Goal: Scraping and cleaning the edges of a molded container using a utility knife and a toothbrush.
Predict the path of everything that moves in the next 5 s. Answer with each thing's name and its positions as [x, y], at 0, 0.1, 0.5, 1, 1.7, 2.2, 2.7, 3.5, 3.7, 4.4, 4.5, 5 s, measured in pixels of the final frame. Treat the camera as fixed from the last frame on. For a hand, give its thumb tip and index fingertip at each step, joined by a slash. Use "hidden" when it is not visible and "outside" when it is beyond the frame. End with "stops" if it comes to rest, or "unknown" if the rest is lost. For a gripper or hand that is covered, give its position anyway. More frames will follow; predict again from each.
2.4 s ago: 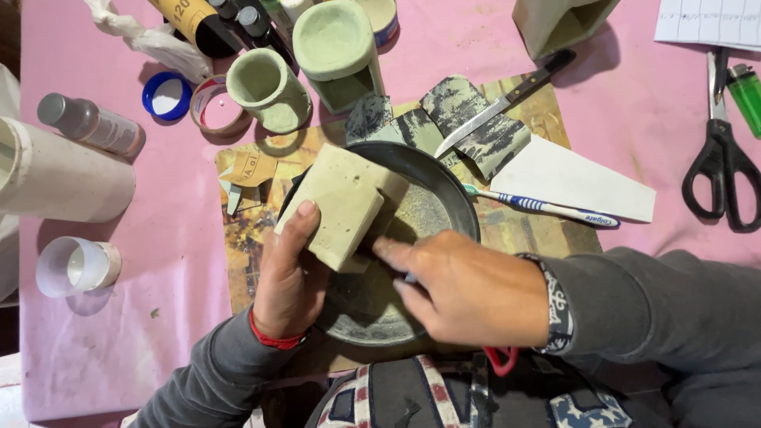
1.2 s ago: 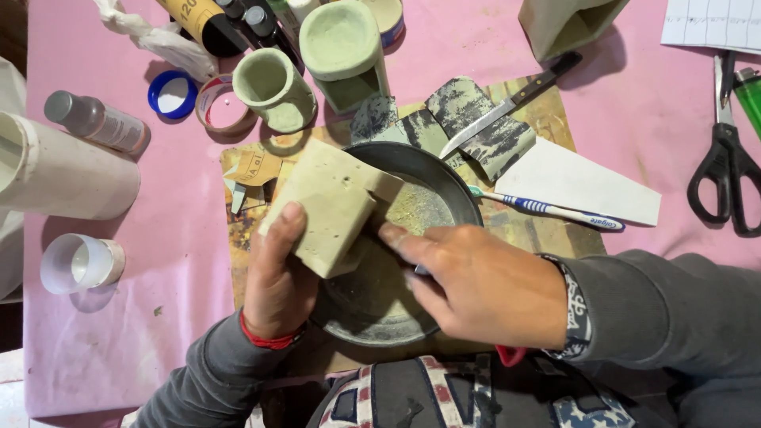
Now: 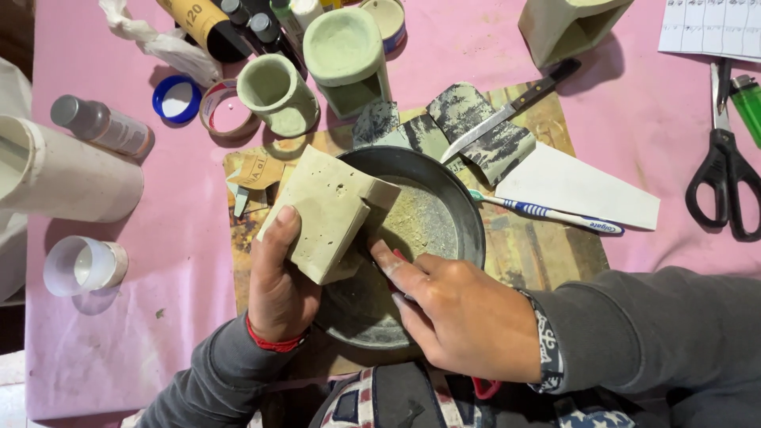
square cream molded container with side opening: [328, 214] [330, 213] [330, 208] [328, 207] [339, 215] [339, 216] [355, 209] [351, 217] [369, 211] [337, 250] [333, 240] [328, 224]
red utility knife: [483, 385] [490, 386] [494, 353] [497, 360] [498, 355] [521, 359] [454, 240] [573, 151] [571, 153] [606, 175] stops
blue and white toothbrush: [545, 213] [545, 213] [545, 213] [545, 213] [545, 213] [545, 213] [545, 213] [545, 213] [545, 213] [539, 212] [548, 208] [500, 256]
left hand: [286, 214]/[317, 187] [282, 212]/[316, 185] [287, 210]/[324, 183] [286, 208]/[322, 181] [299, 214]/[335, 186] [305, 220]/[334, 190] [371, 267]/[318, 181] [283, 193]/[353, 183] [299, 202]/[354, 187] [303, 307]/[340, 212] [313, 307]/[335, 209] [329, 278]/[332, 188]
right hand: [402, 310]/[376, 244] [405, 310]/[378, 240] [407, 277]/[387, 221] [405, 287]/[376, 233] [409, 278]/[392, 234] [414, 294]/[386, 249] [491, 272]/[424, 225] [579, 175]/[581, 130] [579, 173]/[579, 130] [559, 226]/[564, 215] [571, 213]/[575, 202] [549, 287]/[528, 254]

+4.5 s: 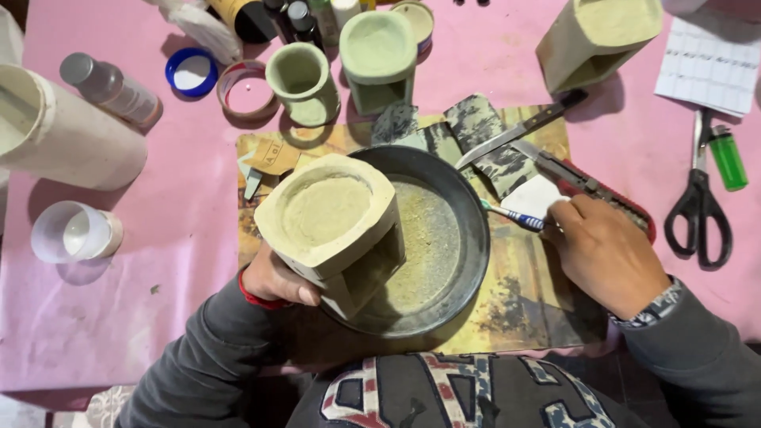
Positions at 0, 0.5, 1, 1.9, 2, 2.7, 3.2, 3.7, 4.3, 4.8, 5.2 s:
square cream molded container with side opening: [332, 233] [331, 216] [337, 216] [327, 208] [324, 211] [310, 224] [310, 213] [327, 229] [337, 206] [341, 211] [340, 227]
blue and white toothbrush: [537, 224] [503, 260] [464, 242] [411, 245] [417, 248] [429, 246] [422, 244] [439, 274] [452, 288] [452, 277] [503, 255]
left hand: [308, 297]/[334, 203] [330, 268]/[335, 182] [349, 272]/[339, 178] [341, 278]/[325, 174] [341, 280]/[320, 161] [327, 283]/[301, 169] [330, 283]/[296, 162] [335, 305]/[337, 220] [349, 257]/[347, 187] [340, 250]/[347, 185] [286, 215]/[338, 190]
right hand: [553, 231]/[558, 221] [537, 294]/[521, 262] [513, 272]/[468, 241] [463, 285]/[414, 242] [470, 277]/[418, 248] [499, 256]/[432, 244] [483, 267]/[428, 242] [483, 312]/[453, 282] [488, 323]/[460, 288] [487, 320]/[457, 276] [539, 291]/[522, 257]

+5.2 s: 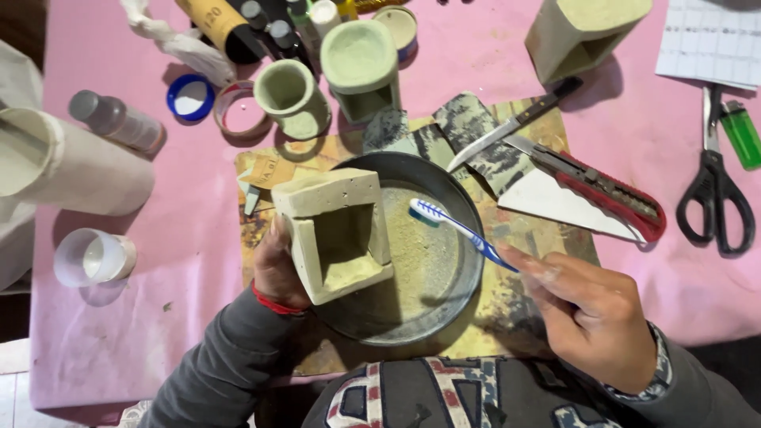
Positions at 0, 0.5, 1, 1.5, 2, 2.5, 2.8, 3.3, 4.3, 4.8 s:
square cream molded container with side opening: [333, 233] [333, 234] [334, 235] [322, 216] [327, 223] [312, 236] [322, 240] [328, 234] stops
blue and white toothbrush: [489, 251] [448, 280] [421, 282] [427, 262] [428, 261] [500, 262] [509, 244] [522, 225] [515, 238] [507, 229]
left hand: [277, 226]/[330, 197] [270, 212]/[325, 191] [285, 233]/[340, 193] [321, 263]/[331, 188] [317, 261]/[331, 184] [247, 236]/[316, 179] [248, 225]/[320, 185] [266, 226]/[320, 187] [254, 211]/[315, 182] [252, 212]/[319, 181]
right hand: [534, 284]/[513, 251] [504, 303]/[484, 267] [495, 321]/[451, 268] [488, 305]/[451, 259] [484, 303]/[440, 252] [564, 285]/[554, 260] [553, 261]/[548, 237] [555, 236]/[557, 228] [551, 270]/[554, 239] [543, 245]/[546, 229]

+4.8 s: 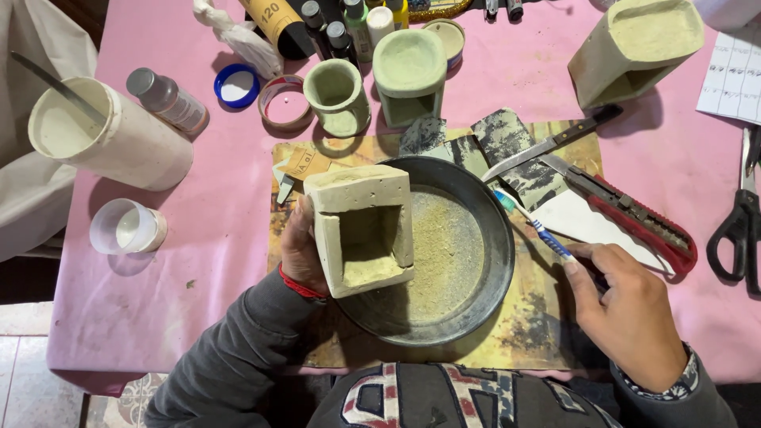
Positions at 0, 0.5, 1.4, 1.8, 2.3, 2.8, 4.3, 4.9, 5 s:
square cream molded container with side opening: [360, 229] [361, 230] [380, 263] [375, 265] [385, 284] [386, 287] [388, 283] [389, 293] [385, 287]
red utility knife: [623, 210] [623, 210] [613, 190] [508, 286] [517, 279] [521, 263] [525, 247] [522, 257] [520, 254]
blue and white toothbrush: [552, 241] [546, 241] [550, 219] stops
left hand: [297, 200]/[359, 179] [294, 211]/[359, 176] [334, 228]/[376, 224] [344, 232]/[385, 221] [370, 258]/[396, 232] [383, 275]/[391, 235] [385, 265]/[392, 235] [382, 266]/[395, 245] [385, 266]/[395, 245]
right hand: [571, 264]/[574, 249] [568, 257]/[574, 239] [625, 215]/[612, 174] [497, 300]/[493, 263] [457, 308]/[493, 283] [441, 293]/[492, 274] [450, 280]/[505, 268] [443, 295]/[498, 280] [442, 284]/[498, 273]

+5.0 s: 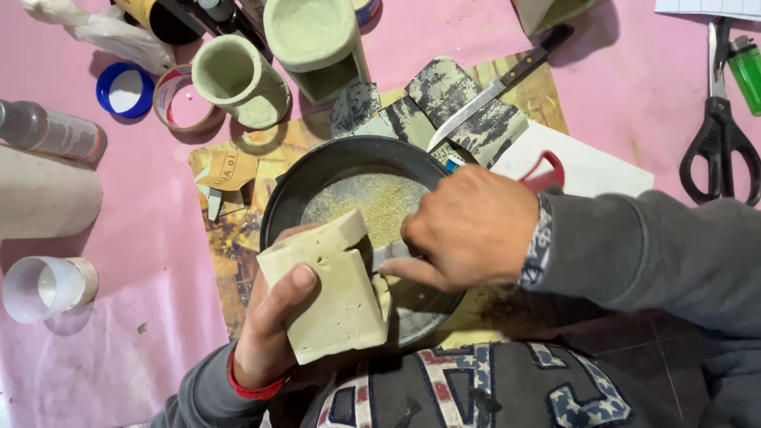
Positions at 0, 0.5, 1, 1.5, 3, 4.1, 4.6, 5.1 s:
square cream molded container with side opening: [326, 289] [329, 289] [334, 293] [332, 287] [333, 285] [292, 259] [319, 261] [332, 292]
red utility knife: [473, 218] [476, 225] [478, 228] [480, 218] [480, 215] [433, 208] [413, 222] [507, 226]
left hand: [312, 273]/[335, 235] [317, 274]/[335, 227] [318, 273]/[340, 231] [321, 271]/[339, 230] [317, 270]/[340, 229] [195, 226]/[311, 179] [257, 250]/[309, 202] [271, 275]/[328, 227]
right hand: [390, 271]/[453, 243] [391, 284]/[447, 254] [393, 287]/[448, 256] [391, 275]/[448, 245] [395, 267]/[458, 239] [434, 231]/[441, 210] [412, 236]/[431, 225] [427, 275]/[455, 250]

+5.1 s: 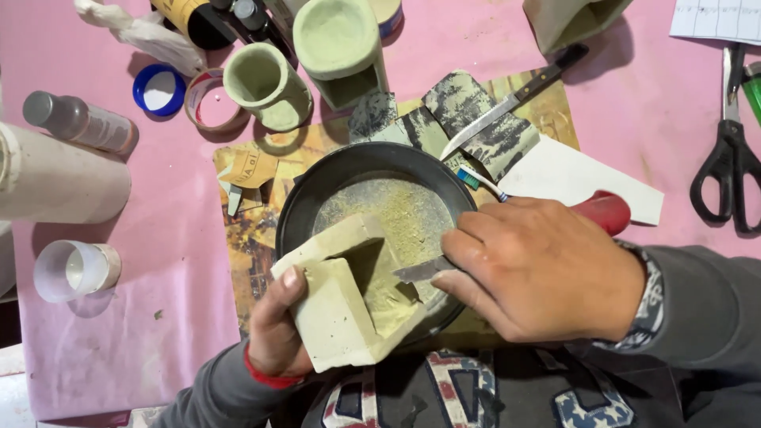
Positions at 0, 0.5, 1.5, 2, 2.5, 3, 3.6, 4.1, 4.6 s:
square cream molded container with side opening: [347, 294] [327, 273] [364, 328] [362, 329] [366, 332] [362, 323] [354, 318] [359, 320] [353, 315]
red utility knife: [523, 240] [512, 249] [529, 233] [537, 206] [542, 212] [529, 219] [524, 203] [525, 205] [529, 194]
left hand: [292, 272]/[347, 231] [278, 241]/[332, 223] [321, 297]/[373, 277] [323, 301]/[375, 279] [329, 301]/[378, 278] [322, 297]/[370, 273] [315, 293]/[361, 265] [322, 298]/[369, 270] [313, 293]/[358, 264]
right hand: [443, 282]/[471, 261] [440, 288]/[461, 267] [424, 334]/[455, 304] [423, 303]/[462, 279] [434, 311]/[462, 288] [418, 322]/[452, 296] [414, 306]/[451, 279] [416, 305]/[448, 275] [419, 287]/[451, 264]

